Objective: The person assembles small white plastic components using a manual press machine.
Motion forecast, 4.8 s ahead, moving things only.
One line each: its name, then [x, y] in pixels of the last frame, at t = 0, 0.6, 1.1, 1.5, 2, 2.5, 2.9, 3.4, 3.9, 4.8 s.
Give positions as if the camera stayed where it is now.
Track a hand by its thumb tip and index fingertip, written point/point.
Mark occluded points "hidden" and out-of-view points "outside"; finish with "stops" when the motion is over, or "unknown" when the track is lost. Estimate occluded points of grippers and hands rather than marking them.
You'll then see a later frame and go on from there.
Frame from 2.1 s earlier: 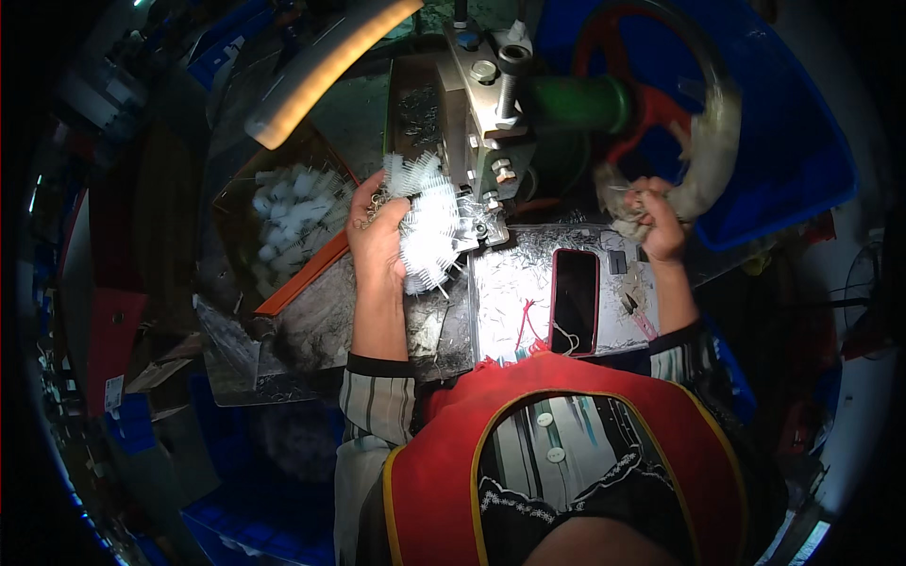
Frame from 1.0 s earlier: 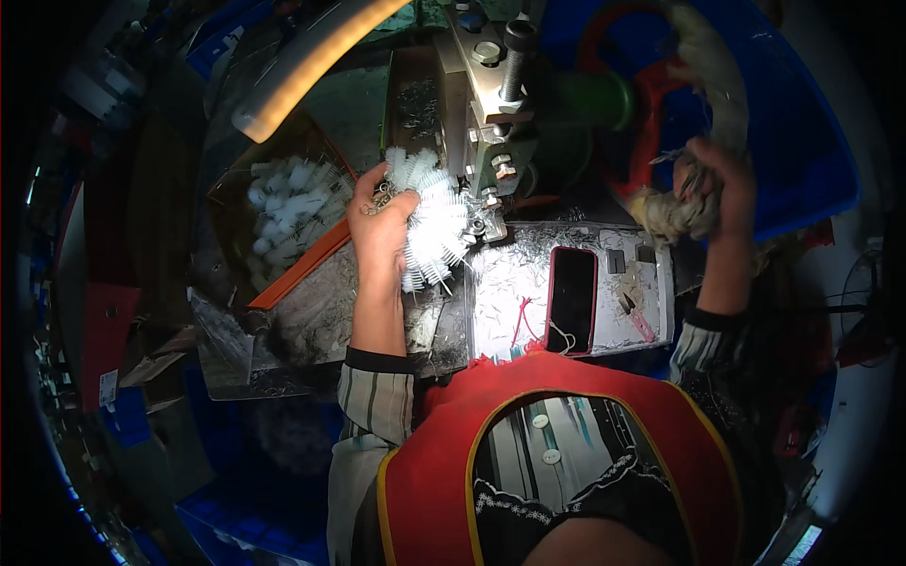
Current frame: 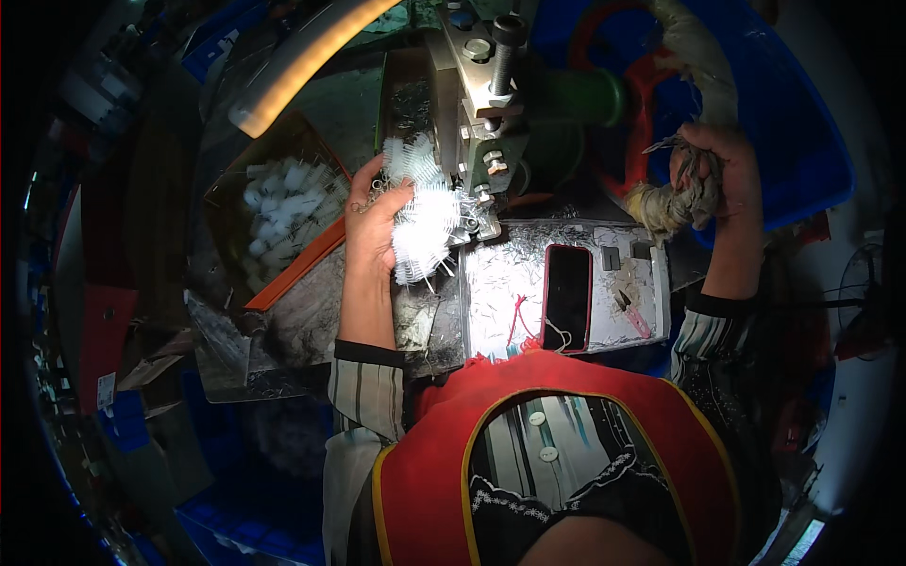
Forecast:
fanned bunch of white wire brushes: [419, 211] [417, 211] [418, 203] [414, 202] [414, 201] [410, 192] [407, 193] [412, 213] [417, 198] [418, 208]
left hand: [411, 190]/[391, 158] [409, 188]/[385, 162] [402, 178]/[375, 157] [397, 176]/[371, 156] [389, 173]/[364, 158] [388, 165]/[363, 157] [382, 164]/[353, 159] [418, 196]/[383, 163] [423, 178]/[379, 157] [428, 199]/[385, 164]
right hand: [687, 126]/[695, 145] [645, 184]/[647, 197] [685, 128]/[688, 141] [651, 180]/[651, 185] [670, 168]/[664, 165] [681, 143]/[687, 159] [661, 174]/[656, 173] [661, 170]/[656, 174] stops

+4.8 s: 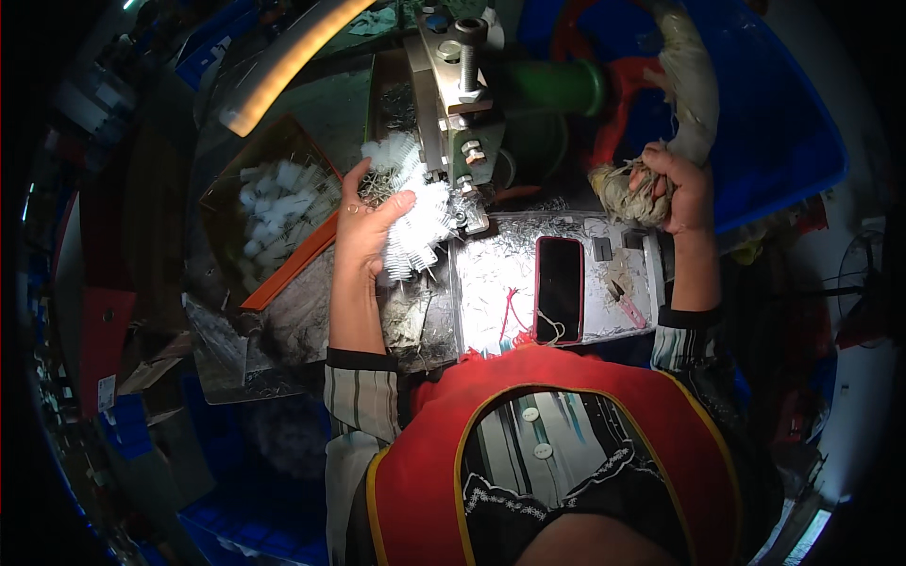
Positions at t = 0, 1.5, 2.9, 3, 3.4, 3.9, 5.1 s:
left hand: [417, 194]/[374, 162] [412, 204]/[378, 167] [425, 174]/[380, 149] [426, 173]/[382, 147] [405, 177]/[367, 160] [394, 171]/[352, 162] [404, 194]/[367, 165]
right hand: [653, 154]/[648, 160] [645, 168]/[646, 179] [657, 156]/[650, 169] [631, 173]/[626, 177] [665, 139]/[662, 150] [659, 150]/[654, 150] [651, 158]/[643, 161]

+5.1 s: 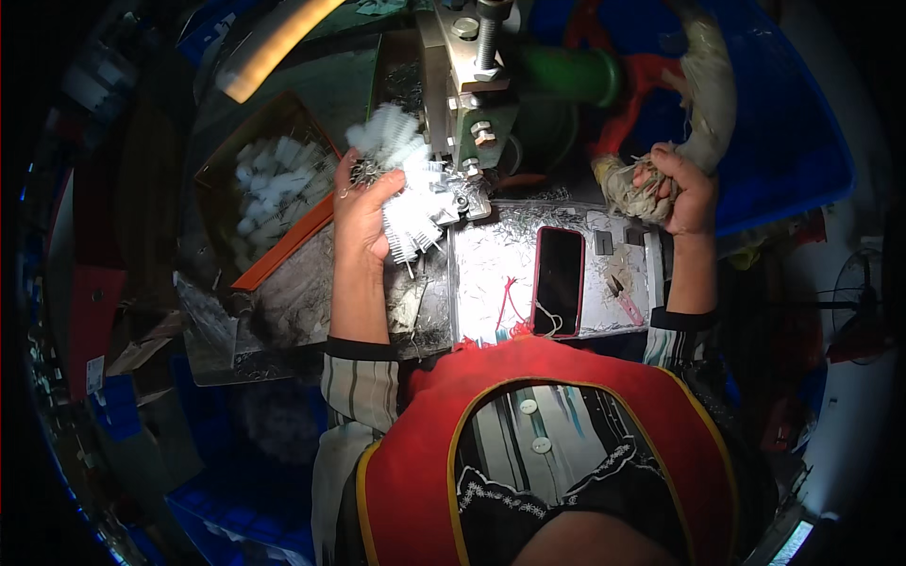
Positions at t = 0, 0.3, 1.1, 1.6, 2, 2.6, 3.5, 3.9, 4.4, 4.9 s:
fanned bunch of white wire brushes: [403, 181] [404, 169] [404, 179] [408, 172] [398, 165] [408, 168] [415, 155] [396, 164] [399, 158] [396, 168]
left hand: [406, 173]/[368, 143] [402, 161]/[357, 143] [401, 171]/[355, 151] [411, 163]/[364, 140] [402, 153]/[354, 140] [414, 155]/[376, 134] [412, 145]/[380, 124] [386, 153]/[359, 136] [392, 151]/[361, 140] [387, 159]/[365, 157]
right hand: [662, 154]/[653, 156] [676, 139]/[668, 146] [663, 156]/[653, 159] [648, 179]/[644, 187] [679, 133]/[674, 138] [649, 165]/[643, 171] [644, 169]/[637, 170] [675, 144]/[668, 148] [645, 170]/[641, 170] [683, 128]/[687, 152]

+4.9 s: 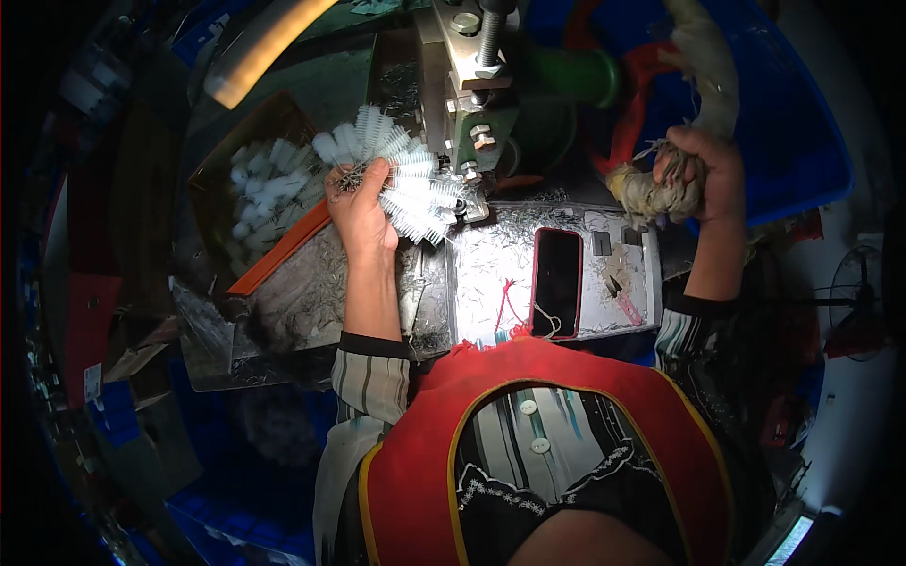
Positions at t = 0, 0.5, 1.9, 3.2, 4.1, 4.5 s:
fanned bunch of white wire brushes: [391, 171] [397, 171] [386, 164] [370, 187] [264, 280] [194, 355]
left hand: [382, 162]/[359, 161] [392, 162]/[363, 158] [388, 155]/[361, 160] [382, 180]/[354, 193] [281, 290]/[259, 284] [208, 372]/[204, 378]
right hand: [680, 128]/[684, 152] [634, 165]/[628, 168] [674, 139]/[666, 143] [504, 271]/[525, 257] [350, 320]/[352, 312] [367, 340]/[363, 332]

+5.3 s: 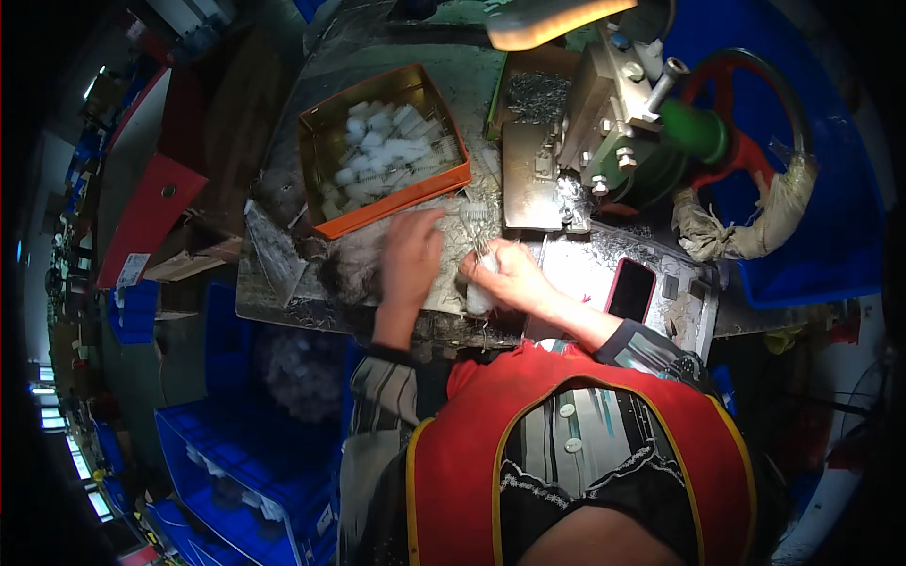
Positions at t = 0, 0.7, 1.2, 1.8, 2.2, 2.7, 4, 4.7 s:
bunch of white wire brushes: [481, 280] [499, 310] [475, 291] [414, 267] [407, 266] [429, 270] [423, 263] [382, 280]
small white wire brush: [474, 216] [367, 278] [300, 320] hidden hidden hidden hidden hidden
handful of white wire brushes: hidden hidden hidden [365, 122] [354, 117] [376, 131] [350, 87] [414, 224]
left hand: [430, 236]/[433, 215] [490, 192]/[492, 184] [319, 325]/[302, 308] [416, 246]/[416, 237] [405, 252]/[411, 247] [429, 253]/[430, 248] [425, 246]/[427, 244] [349, 242]/[361, 228]
right hand: [468, 266]/[480, 267] [494, 307]/[495, 300] [460, 284]/[471, 272] [436, 293]/[444, 271] [349, 150]/[360, 140] [376, 140]/[383, 121] [358, 80]/[363, 65] [434, 233]/[433, 218]

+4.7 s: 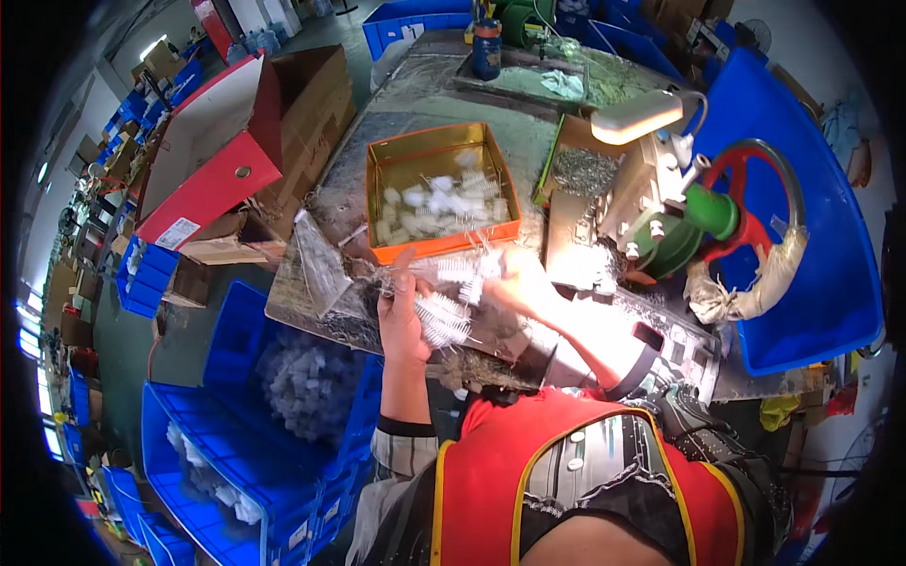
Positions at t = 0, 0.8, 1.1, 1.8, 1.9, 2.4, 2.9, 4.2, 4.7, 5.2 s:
bunch of white wire brushes: [432, 311] [485, 319] [496, 318] [514, 290] [502, 295] [492, 306] [490, 296] [556, 279] [543, 279] [549, 272]
left hand: [411, 271]/[420, 262] [497, 302]/[469, 277] [511, 311]/[490, 283] [530, 301]/[525, 285] [527, 302]/[521, 285] [529, 324]/[521, 291] [521, 302]/[514, 272] [537, 262]/[533, 252] [532, 259]/[534, 244] [548, 243]/[548, 237]
right hand: [484, 279]/[484, 267] [496, 323]/[492, 295] [492, 338]/[480, 294] [495, 294]/[492, 275] [491, 298]/[490, 278] [478, 323]/[490, 301] [475, 307]/[474, 274] [558, 313]/[561, 282] [713, 330]/[719, 319] [719, 292]/[714, 295]

